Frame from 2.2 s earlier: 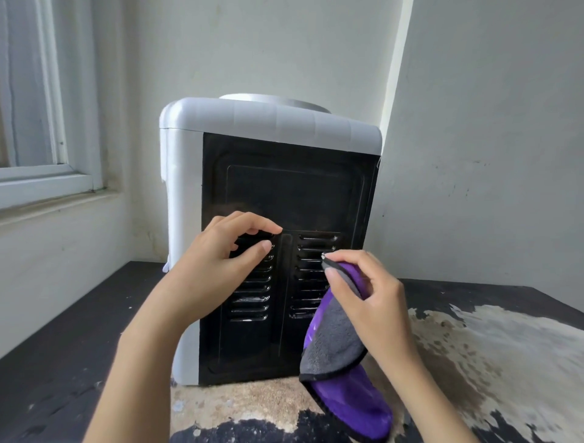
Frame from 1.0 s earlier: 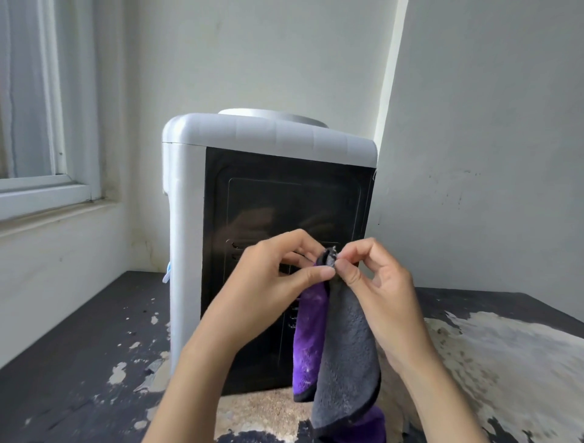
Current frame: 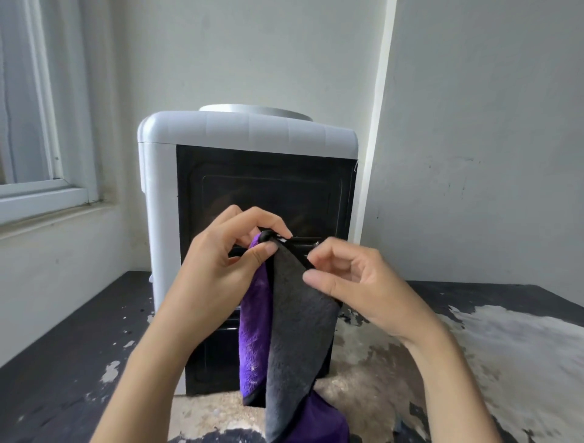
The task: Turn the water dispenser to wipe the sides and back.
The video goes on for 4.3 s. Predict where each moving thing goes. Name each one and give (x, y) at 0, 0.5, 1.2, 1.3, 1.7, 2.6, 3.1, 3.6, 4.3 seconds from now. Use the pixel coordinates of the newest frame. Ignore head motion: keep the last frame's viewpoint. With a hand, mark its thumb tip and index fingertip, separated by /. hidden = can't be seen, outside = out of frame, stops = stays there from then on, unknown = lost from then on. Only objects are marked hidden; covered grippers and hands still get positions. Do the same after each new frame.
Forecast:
purple and gray cleaning cloth: (290, 338) (316, 350) (313, 379) (312, 380) (290, 391) (292, 386) (301, 384) (287, 401) (306, 398)
left hand: (278, 245)/(294, 240) (339, 290)/(356, 254) (232, 237)/(255, 230) (229, 237)/(252, 231) (228, 236)/(250, 231) (226, 235)/(250, 232) (227, 236)/(249, 232) (231, 239)/(253, 234) (219, 341)/(190, 287)
right hand: (303, 284)/(306, 286) (356, 218)/(327, 218) (314, 275)/(311, 253) (316, 272)/(312, 257) (292, 273)/(283, 262) (293, 273)/(284, 266) (318, 281)/(313, 269) (288, 289)/(280, 273) (315, 288)/(310, 281)

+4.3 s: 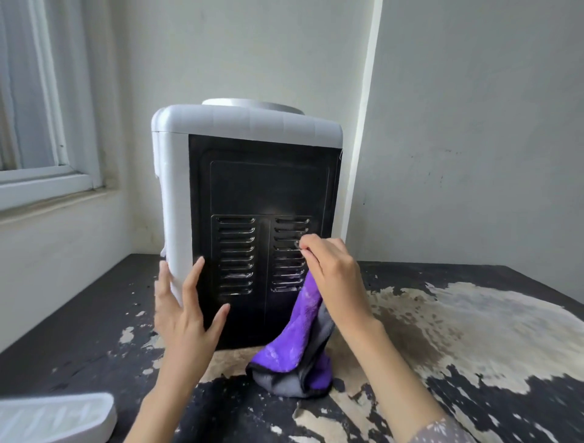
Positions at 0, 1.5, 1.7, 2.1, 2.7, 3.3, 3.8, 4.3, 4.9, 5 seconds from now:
purple and gray cleaning cloth: (298, 345) (296, 346) (292, 349) (295, 350) (284, 358) (285, 357) (295, 353) (288, 358) (293, 359) (294, 359)
right hand: (305, 259)/(302, 252) (306, 271)/(303, 260) (299, 270)/(296, 258) (296, 273)/(295, 262) (289, 293)/(279, 273) (286, 279)/(275, 267) (317, 299)/(303, 275) (301, 289)/(292, 274) (307, 300)/(300, 282) (311, 300)/(303, 279)

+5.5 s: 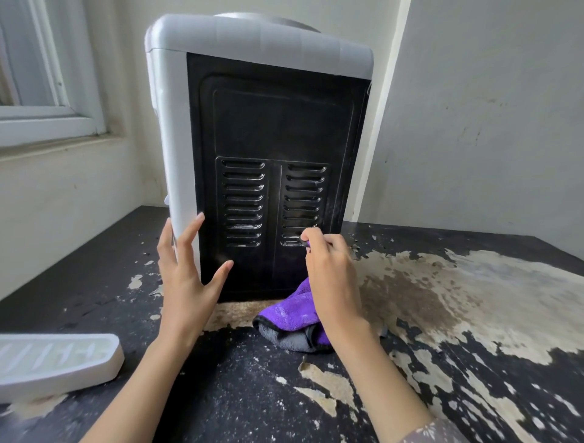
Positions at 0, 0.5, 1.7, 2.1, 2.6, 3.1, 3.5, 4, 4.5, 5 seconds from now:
purple and gray cleaning cloth: (294, 317) (292, 318) (302, 315) (299, 307) (296, 306) (303, 296) (303, 293) (305, 309) (296, 306) (292, 309)
left hand: (229, 264)/(203, 216) (229, 266)/(202, 216) (277, 270)/(269, 246) (275, 277)/(274, 276) (258, 270)/(260, 269) (276, 288)/(283, 282) (289, 295)/(295, 279) (216, 255)/(202, 227) (216, 257)/(186, 224) (217, 257)/(189, 225)
right hand: (312, 269)/(303, 249) (302, 270)/(288, 261) (290, 269)/(285, 260) (306, 270)/(307, 271) (299, 286)/(305, 291) (321, 255)/(308, 246) (315, 241)/(313, 233) (326, 251)/(330, 256) (322, 242)/(324, 249) (316, 245)/(322, 242)

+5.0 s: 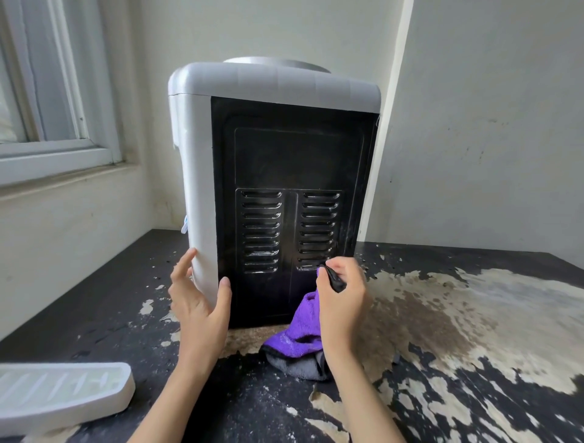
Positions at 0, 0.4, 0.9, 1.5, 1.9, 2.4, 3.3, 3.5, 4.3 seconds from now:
purple and gray cleaning cloth: (300, 335) (298, 337) (303, 337) (293, 340) (302, 338) (288, 345) (321, 343) (314, 338) (304, 332)
left hand: (226, 284)/(199, 253) (221, 283)/(199, 252) (219, 282)/(197, 253) (217, 280)/(197, 254) (209, 274)/(197, 255) (207, 270)/(194, 256) (209, 268)/(197, 255) (210, 271)/(196, 254) (213, 267)/(198, 254)
right hand: (323, 270)/(329, 266) (316, 269)/(331, 267) (308, 275)/(329, 280) (299, 263)/(312, 274) (326, 262)/(337, 275) (281, 276)/(295, 289) (272, 277)/(280, 285) (249, 276)/(254, 281) (251, 271)/(273, 296)

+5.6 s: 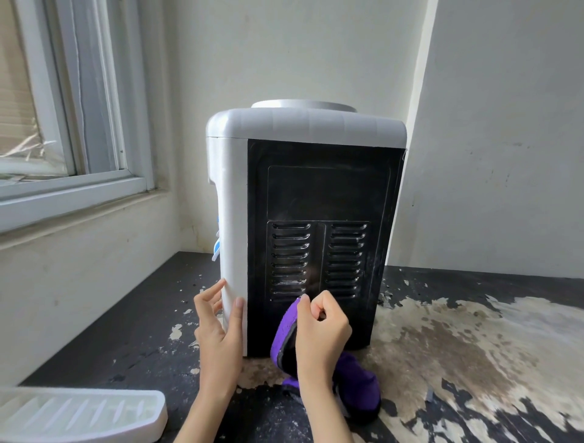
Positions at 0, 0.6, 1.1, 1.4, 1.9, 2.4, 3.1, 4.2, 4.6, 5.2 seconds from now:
purple and gray cleaning cloth: (338, 370) (331, 368) (308, 367) (307, 369) (304, 350) (276, 387) (292, 368) (289, 378) (282, 376) (294, 372)
left hand: (241, 299)/(226, 285) (243, 298)/(227, 285) (291, 323)/(291, 311) (267, 307)/(278, 297) (254, 250)/(279, 243) (241, 247)/(268, 246) (250, 308)/(269, 306) (237, 305)/(220, 281) (236, 302)/(218, 281) (235, 301)/(222, 280)
right hand: (305, 299)/(317, 325) (272, 306)/(294, 328) (297, 302)/(291, 315) (260, 357)/(281, 332) (297, 313)/(300, 301) (288, 338)/(296, 350) (340, 302)/(323, 299) (315, 339)/(300, 303) (297, 333)/(282, 299) (324, 322)/(306, 289)

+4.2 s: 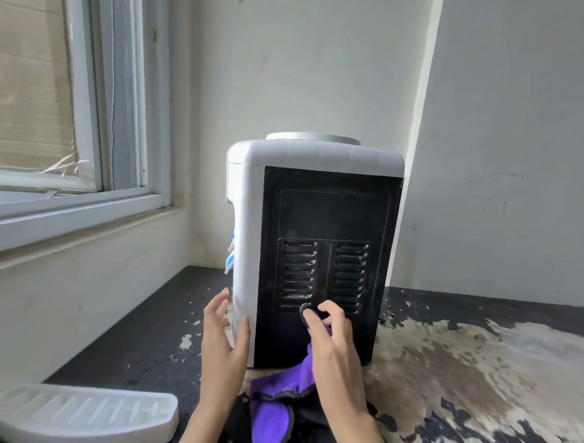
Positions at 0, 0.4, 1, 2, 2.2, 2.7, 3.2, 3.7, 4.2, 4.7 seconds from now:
purple and gray cleaning cloth: (292, 388) (286, 386) (297, 382) (295, 389) (289, 390) (293, 383) (308, 384) (305, 375) (304, 372) (313, 367)
left hand: (247, 315)/(232, 292) (246, 313)/(229, 292) (244, 312)/(234, 291) (246, 312)/(237, 289) (246, 312)/(237, 289) (245, 312)/(236, 289) (246, 314)/(237, 289) (246, 314)/(237, 289) (246, 315)/(237, 290) (234, 266)/(225, 254)
right hand: (318, 352)/(305, 317) (301, 345)/(287, 311) (327, 336)/(311, 303) (313, 333)/(295, 294) (300, 326)/(281, 289) (310, 321)/(291, 293) (337, 333)/(310, 302) (339, 331)/(313, 293) (331, 329)/(305, 291) (337, 329)/(310, 285)

